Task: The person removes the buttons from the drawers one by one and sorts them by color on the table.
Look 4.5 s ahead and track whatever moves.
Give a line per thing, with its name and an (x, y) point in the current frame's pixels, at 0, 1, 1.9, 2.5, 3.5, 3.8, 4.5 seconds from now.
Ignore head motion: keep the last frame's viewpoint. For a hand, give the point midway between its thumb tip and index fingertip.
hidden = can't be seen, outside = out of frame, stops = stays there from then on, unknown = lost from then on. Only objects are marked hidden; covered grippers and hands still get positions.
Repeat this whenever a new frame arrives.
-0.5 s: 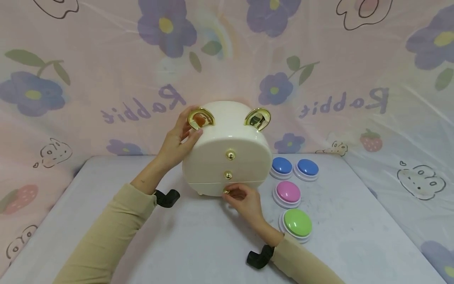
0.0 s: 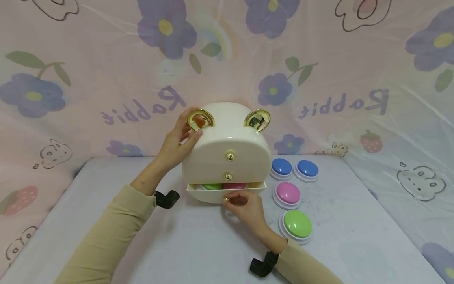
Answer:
cream drawer with gold knob: (226, 192) (229, 204) stops
pink button with white base: (234, 186) (234, 186) (238, 201) (238, 201) (241, 197) (241, 197) (250, 196)
right hand: (227, 202) (230, 225) (237, 198) (238, 201) (240, 197) (243, 193) (258, 195)

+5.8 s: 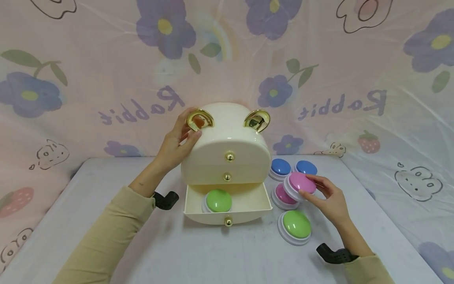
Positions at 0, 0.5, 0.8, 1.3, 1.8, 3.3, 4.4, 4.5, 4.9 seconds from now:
pink button with white base: (300, 186) (309, 188) (315, 189) (316, 194) stops
right hand: (308, 185) (316, 186) (321, 187) (322, 191) (320, 193) (260, 186) (217, 201) stops

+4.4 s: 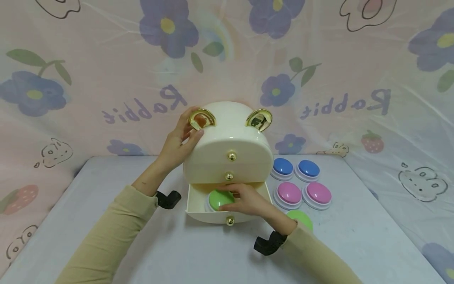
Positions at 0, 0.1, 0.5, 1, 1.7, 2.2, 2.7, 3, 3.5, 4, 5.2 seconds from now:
green button with white base: (221, 201) (221, 201) (221, 201) (226, 199) (233, 197) (242, 198) (259, 200) (272, 200) (303, 204) (316, 208) (332, 221)
right hand: (219, 200) (218, 202) (219, 203) (224, 199) (232, 190) (243, 195) (261, 197) (274, 197) (305, 202) (319, 204) (334, 215)

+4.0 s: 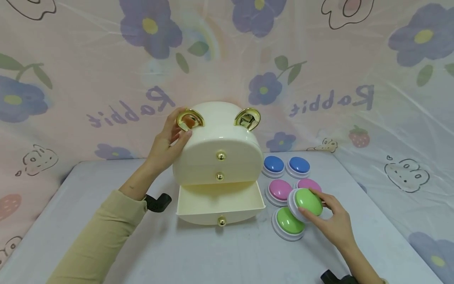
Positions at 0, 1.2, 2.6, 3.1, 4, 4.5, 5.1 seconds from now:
green button with white base: (306, 204) (322, 216) stops
right hand: (309, 201) (324, 211) (282, 193) (257, 207) (234, 224) (227, 229) (223, 224)

